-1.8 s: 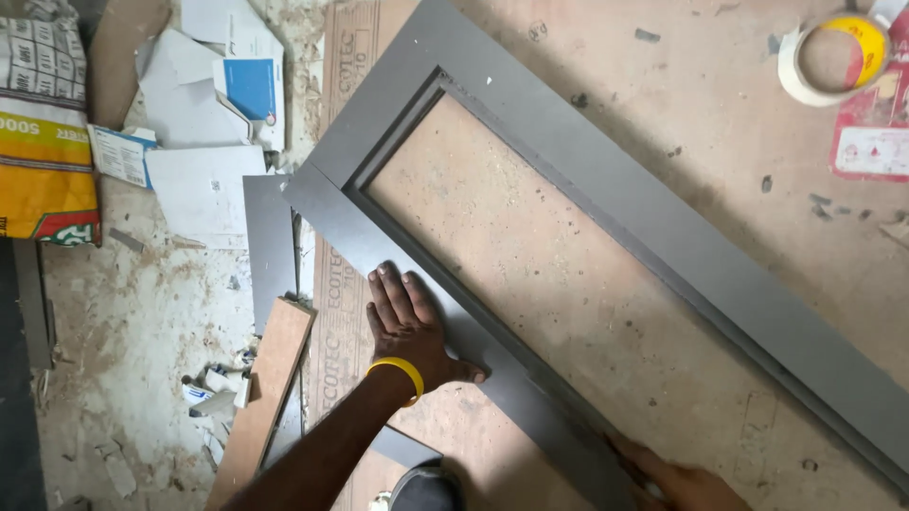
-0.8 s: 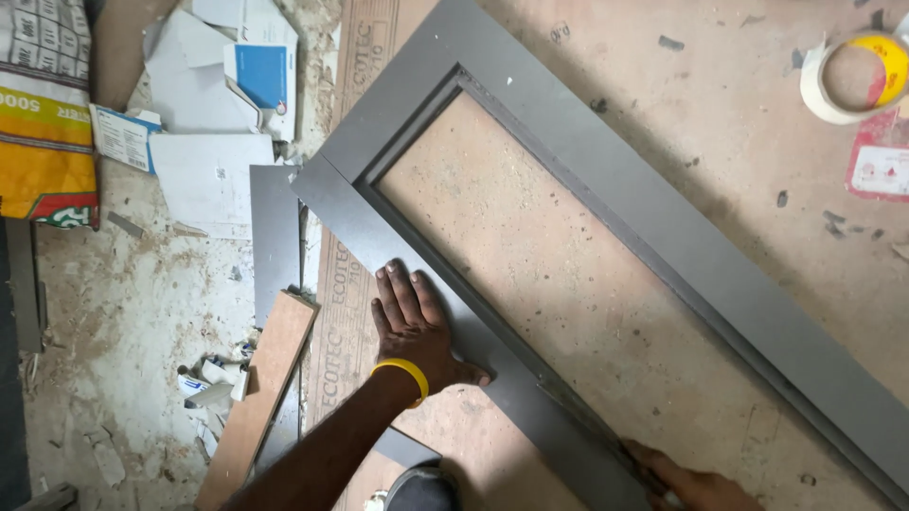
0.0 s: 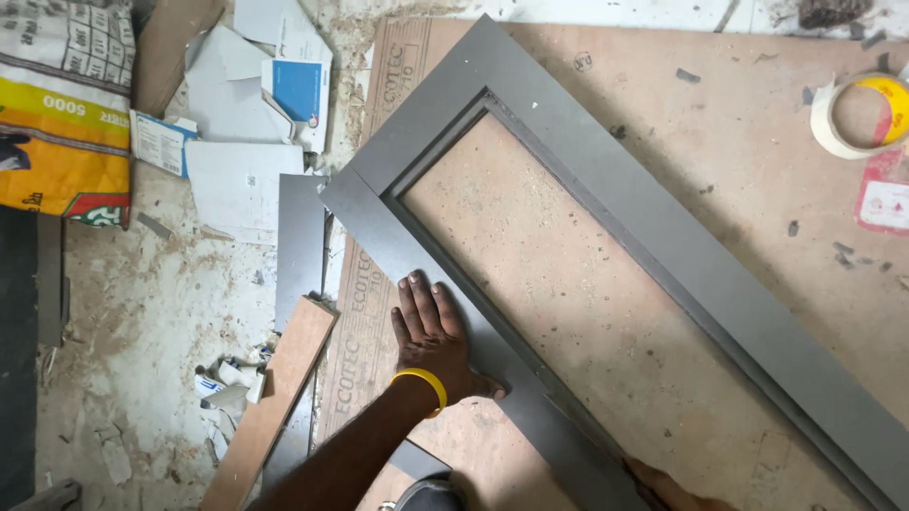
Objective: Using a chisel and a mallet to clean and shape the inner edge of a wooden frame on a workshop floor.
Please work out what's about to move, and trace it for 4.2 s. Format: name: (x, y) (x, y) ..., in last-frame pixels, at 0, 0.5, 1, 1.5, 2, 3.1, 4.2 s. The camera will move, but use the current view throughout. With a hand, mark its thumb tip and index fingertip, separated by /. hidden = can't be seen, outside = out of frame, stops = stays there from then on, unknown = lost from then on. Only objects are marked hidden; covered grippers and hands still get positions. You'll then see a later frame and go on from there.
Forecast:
grey rectangular wooden frame: (653, 376) (655, 372) (651, 363) (649, 367) (644, 365) (639, 344) (611, 336)
long metal file with handle: (604, 443) (588, 424) (586, 409) (583, 399) (579, 407) hidden (533, 344)
right hand: (636, 480)/(629, 443) (622, 485)/(610, 437) (626, 485)/(608, 433) (613, 462)/(618, 409) (613, 461)/(602, 416) unknown

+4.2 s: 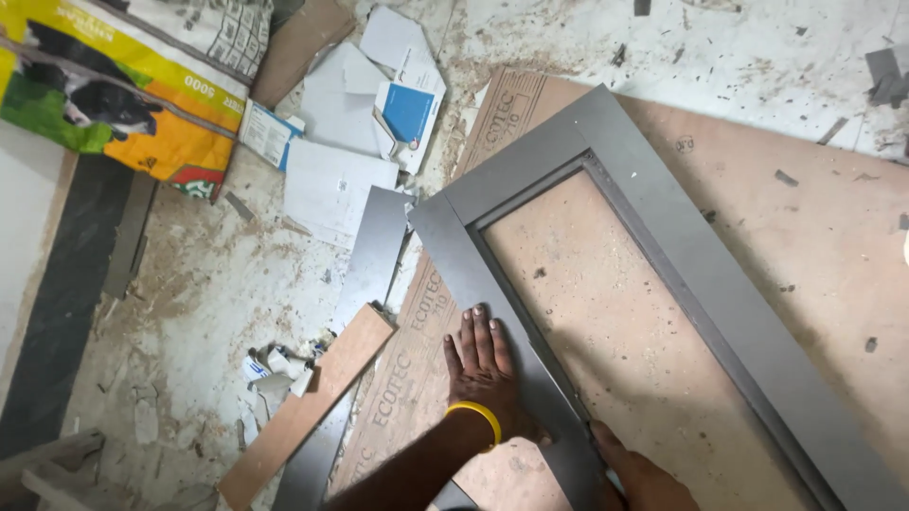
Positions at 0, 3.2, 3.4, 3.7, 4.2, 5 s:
grey rectangular wooden frame: (668, 419) (683, 412) (683, 415) (675, 405) (661, 390) (633, 368)
long metal file with handle: (575, 405) hidden (580, 412) (568, 394) (578, 399) (592, 379)
left hand: (550, 444)/(493, 316) (525, 393)/(471, 274) (524, 396)/(471, 277) stops

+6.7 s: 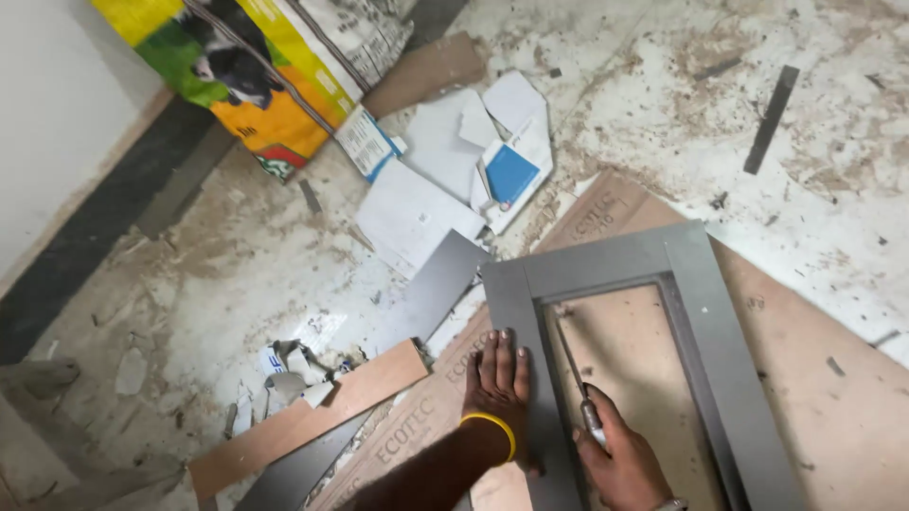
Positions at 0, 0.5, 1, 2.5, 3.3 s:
grey rectangular wooden frame: (653, 461) (669, 506) (671, 499) (658, 474) (665, 483)
long metal file with handle: (579, 383) hidden hidden (556, 376) (595, 420)

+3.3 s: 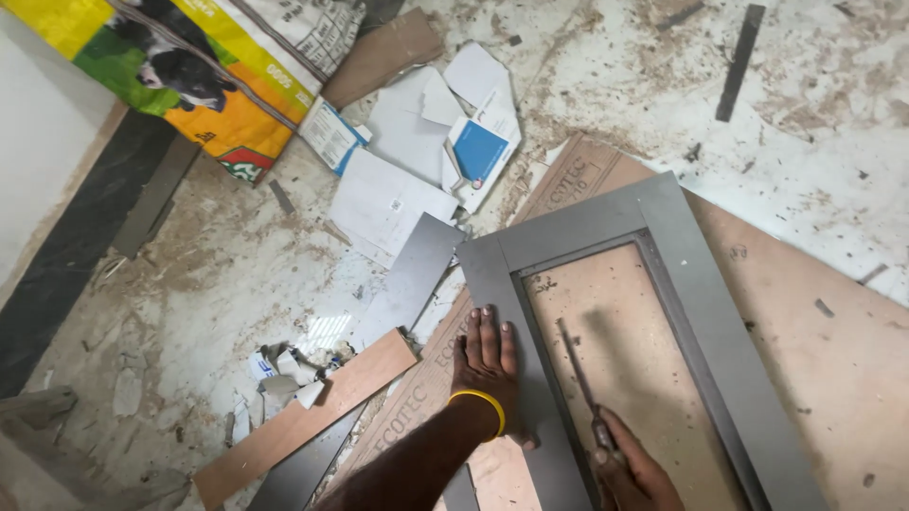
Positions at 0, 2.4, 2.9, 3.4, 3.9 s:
grey rectangular wooden frame: (653, 447) outside outside (701, 503) (693, 474)
long metal file with handle: (585, 390) hidden hidden hidden (595, 460)
left hand: (535, 447)/(499, 324) (565, 501)/(579, 491) (546, 418)/(552, 411) (557, 451)/(529, 326) (559, 457)/(527, 329)

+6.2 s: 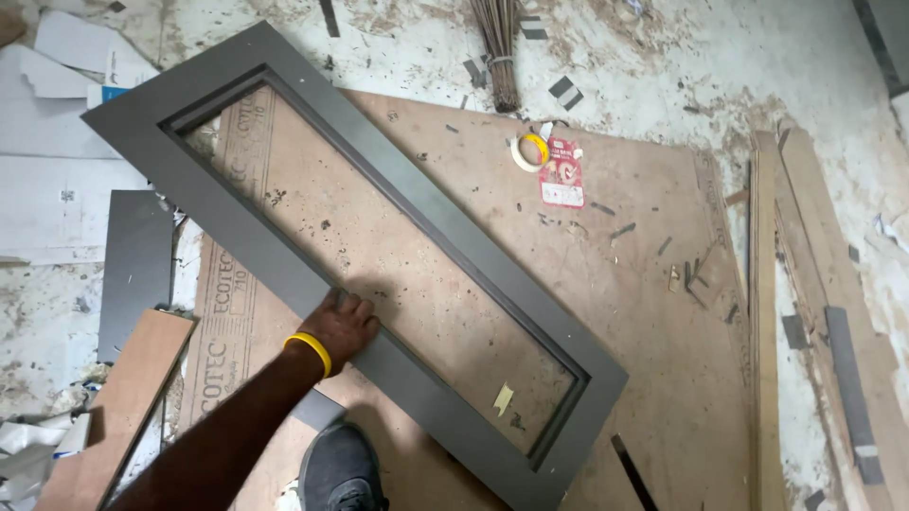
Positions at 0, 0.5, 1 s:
grey rectangular wooden frame: (391, 277) (400, 266) (426, 245)
long metal file with handle: hidden (636, 480) (532, 506)
left hand: (342, 354)/(372, 323) (380, 372)/(401, 351) (438, 399)/(448, 358)

